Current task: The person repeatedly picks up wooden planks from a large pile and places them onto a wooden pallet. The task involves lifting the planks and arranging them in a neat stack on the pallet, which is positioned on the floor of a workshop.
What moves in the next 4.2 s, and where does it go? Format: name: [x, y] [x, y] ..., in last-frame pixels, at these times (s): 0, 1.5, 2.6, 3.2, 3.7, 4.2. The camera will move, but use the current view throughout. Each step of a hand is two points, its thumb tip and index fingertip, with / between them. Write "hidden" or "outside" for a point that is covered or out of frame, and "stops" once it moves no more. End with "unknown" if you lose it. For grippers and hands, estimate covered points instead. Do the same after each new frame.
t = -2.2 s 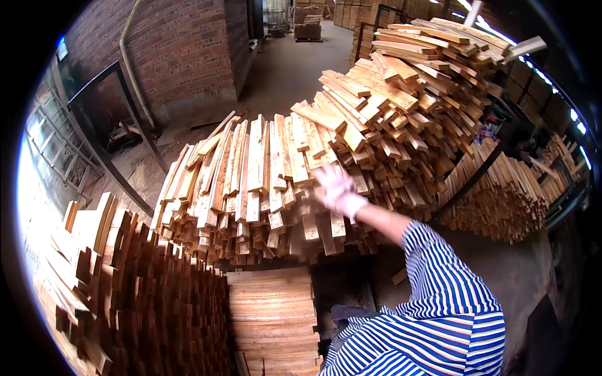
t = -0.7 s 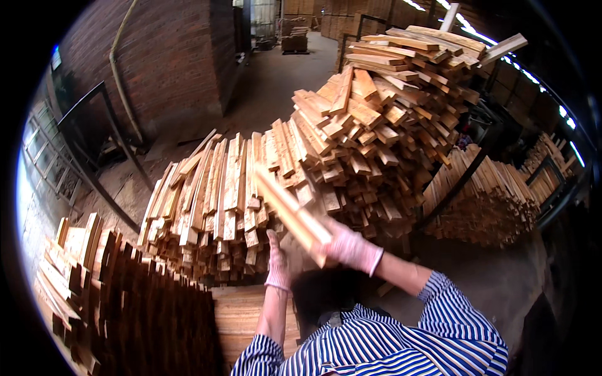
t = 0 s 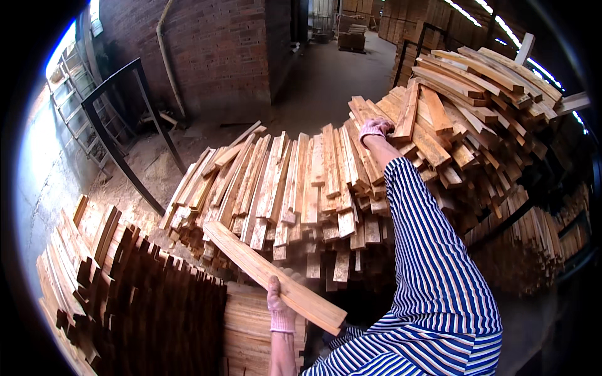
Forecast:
wooden plank: [275, 277] outside outside outside outside hidden
wooden plank: [367, 118] [210, 371] [299, 329] stops
left hand: [273, 278]/[284, 268] outside/[238, 369] outside outside outside [297, 302]/[288, 293]
right hand: [374, 135]/[379, 123] outside/[229, 365] [291, 331]/[285, 332] [292, 338]/[291, 339] [305, 346]/[292, 329] [350, 216]/[373, 203]

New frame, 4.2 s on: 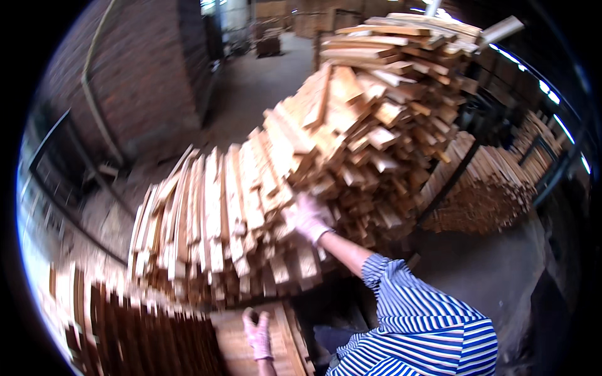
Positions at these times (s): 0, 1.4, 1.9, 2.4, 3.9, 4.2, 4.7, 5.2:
bundle of wooden planks: hidden [240, 197] [235, 201] [235, 251] outside outside outside outside
wooden plank: hidden hidden hidden [265, 242] outside outside [264, 347] [239, 333]
left hand: [263, 317]/[251, 312] [242, 192]/[229, 210] [224, 209]/[224, 193] [228, 249]/[236, 247] outside outside outside outside
right hand: [279, 216]/[298, 196] [250, 210]/[259, 217] [228, 200]/[229, 207] [248, 246]/[250, 245] outside outside [253, 372]/[241, 371] [228, 358]/[223, 357]

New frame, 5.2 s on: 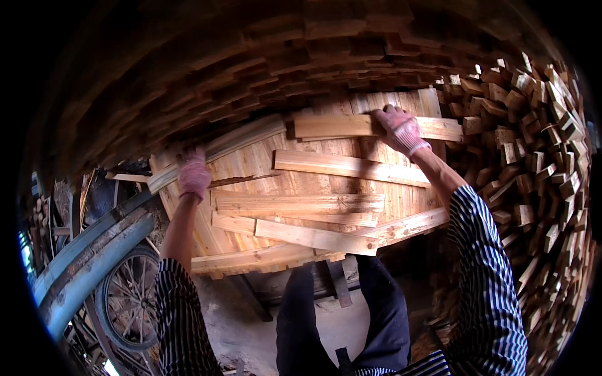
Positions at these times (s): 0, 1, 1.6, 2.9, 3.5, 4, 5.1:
bundle of wooden planks: [301, 207] [308, 214] [270, 226] [348, 234] [191, 233] [193, 223] [210, 224]
wooden plank: [376, 127] [389, 114] stops
left hand: [205, 167]/[200, 146] [288, 216]/[288, 219] [262, 218]/[272, 208] [334, 251]/[314, 233] [184, 235]/[185, 231] [190, 223]/[168, 218] [330, 252]/[324, 226]
right hand: [376, 129]/[377, 118] [366, 186]/[359, 161] [284, 225]/[280, 196] [359, 271]/[367, 231] [216, 311]/[223, 273] [381, 233]/[378, 228] [397, 238]/[393, 220]

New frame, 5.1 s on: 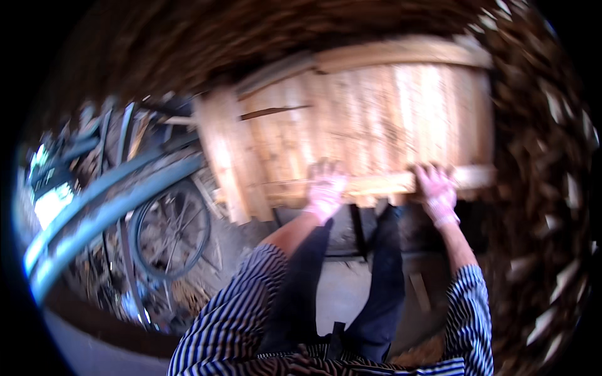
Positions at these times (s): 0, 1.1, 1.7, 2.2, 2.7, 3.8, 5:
left hand: [350, 198]/[346, 170] [322, 244]/[330, 204] unknown
right hand: [423, 190]/[418, 167] [389, 343]/[412, 337] unknown

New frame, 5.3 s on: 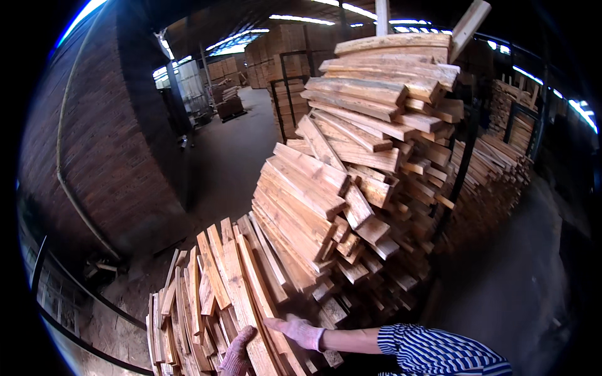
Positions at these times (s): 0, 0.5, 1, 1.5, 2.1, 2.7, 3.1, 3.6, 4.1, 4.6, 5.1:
bundle of wooden planks: [256, 315] [273, 346] outside outside outside outside outside outside stops
bundle of wooden planks: hidden hidden hidden hidden hidden hidden [224, 281] [219, 269] [220, 260] [216, 304] [242, 368]
left hand: [247, 330]/[252, 329] outside outside outside outside outside outside [182, 327]/[176, 329] [214, 272]/[219, 272] [210, 324]/[217, 325] outside
right hand: [265, 329]/[287, 312] [293, 356]/[272, 362] outside outside outside outside outside [232, 284]/[236, 268] [237, 277]/[235, 258] [233, 315]/[245, 306] [287, 363]/[279, 365]

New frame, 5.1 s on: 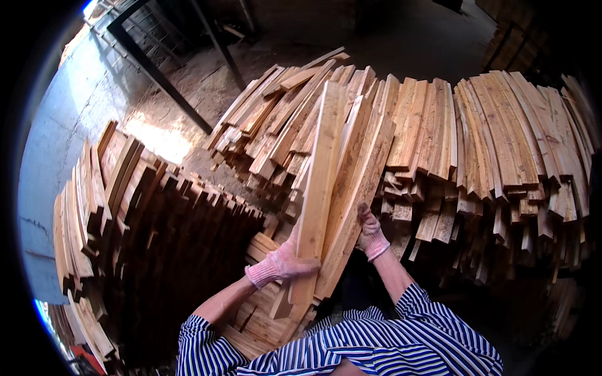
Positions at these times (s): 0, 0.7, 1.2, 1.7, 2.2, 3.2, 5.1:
bundle of wooden planks: [337, 193] [238, 307] [256, 297] [264, 306] [274, 300] stops
bundle of wooden planks: hidden hidden hidden hidden hidden [405, 114] [358, 254]
left hand: [317, 266]/[303, 215] [247, 334]/[231, 318] [243, 314]/[243, 304] [243, 307]/[251, 302] [278, 288]/[279, 292] [385, 121]/[382, 128] [339, 272]/[341, 248]
right hand: [360, 222]/[348, 216] [249, 332]/[239, 311] [261, 314]/[256, 297] [259, 312]/[260, 297] [335, 298]/[351, 279] [398, 136]/[394, 148] [358, 285]/[362, 265]

